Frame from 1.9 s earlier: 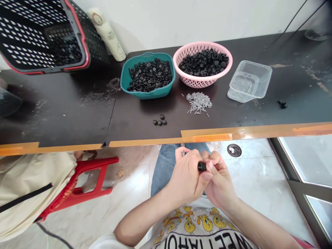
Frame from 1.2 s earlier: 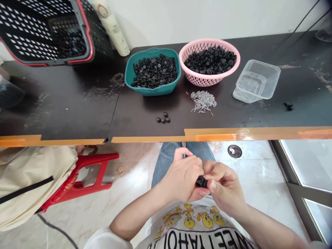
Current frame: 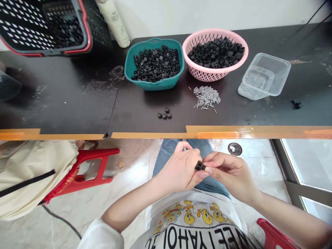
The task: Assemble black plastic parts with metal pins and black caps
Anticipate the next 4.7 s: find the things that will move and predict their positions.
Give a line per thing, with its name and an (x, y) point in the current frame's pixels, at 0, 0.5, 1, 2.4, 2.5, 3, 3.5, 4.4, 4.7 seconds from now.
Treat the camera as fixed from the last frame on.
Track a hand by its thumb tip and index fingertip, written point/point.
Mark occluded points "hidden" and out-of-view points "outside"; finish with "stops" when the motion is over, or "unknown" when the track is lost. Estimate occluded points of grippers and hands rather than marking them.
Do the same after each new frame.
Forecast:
small black plastic wheel assembly: (200, 166) (200, 167) (202, 172) (195, 174) (195, 175) (188, 153) (185, 143) (182, 144) (184, 149)
left hand: (211, 179)/(198, 170) (212, 183)/(198, 171) (217, 194)/(198, 177) (203, 182)/(194, 181) (202, 181)/(194, 180) (185, 147)/(189, 163) (180, 131)/(185, 156) (182, 131)/(175, 155) (186, 138)/(175, 160)
right hand: (203, 171)/(207, 172) (203, 170)/(206, 172) (206, 177)/(209, 177) (198, 179)/(201, 178) (197, 178)/(200, 178) (194, 155)/(190, 152) (187, 145)/(181, 136) (180, 149)/(179, 143) (182, 152)/(178, 149)

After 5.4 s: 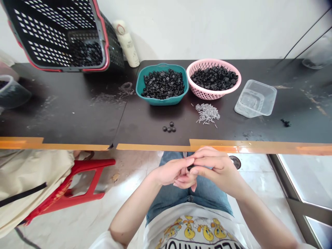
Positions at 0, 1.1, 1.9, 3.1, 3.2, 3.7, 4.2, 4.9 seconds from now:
small black plastic wheel assembly: (190, 167) (194, 170) (192, 169) (195, 172) (195, 171) (194, 162) stops
left hand: (196, 156)/(179, 177) (195, 164)/(184, 182) (189, 161)/(185, 181) (196, 167)/(192, 184) (196, 166)/(192, 183) (195, 155)/(192, 173) (194, 161)/(186, 179) (186, 154)/(188, 177)
right hand: (190, 169)/(185, 172) (195, 173)/(188, 169) (189, 175)/(192, 170) (192, 177)/(193, 171) (191, 177)/(193, 167) (193, 168)/(192, 159) (192, 171)/(188, 170) (192, 168)/(190, 162)

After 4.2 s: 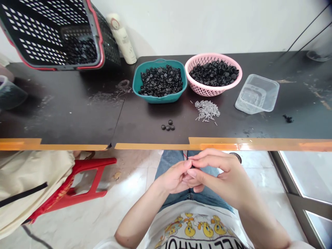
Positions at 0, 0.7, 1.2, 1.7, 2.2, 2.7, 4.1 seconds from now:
small black plastic wheel assembly: (192, 162) (191, 163) (196, 165) (201, 175) (197, 169) (196, 166) hidden
left hand: (192, 160)/(184, 178) (184, 153)/(187, 176) (194, 157)/(188, 183) (196, 165)/(191, 197) (193, 160)/(191, 188) (193, 156)/(189, 182) (163, 92)/(163, 93)
right hand: (190, 171)/(186, 169) (190, 168)/(188, 162) (197, 166)/(194, 156) (201, 182)/(201, 170) (197, 174)/(197, 166) (196, 172)/(196, 162) (203, 118)/(200, 117)

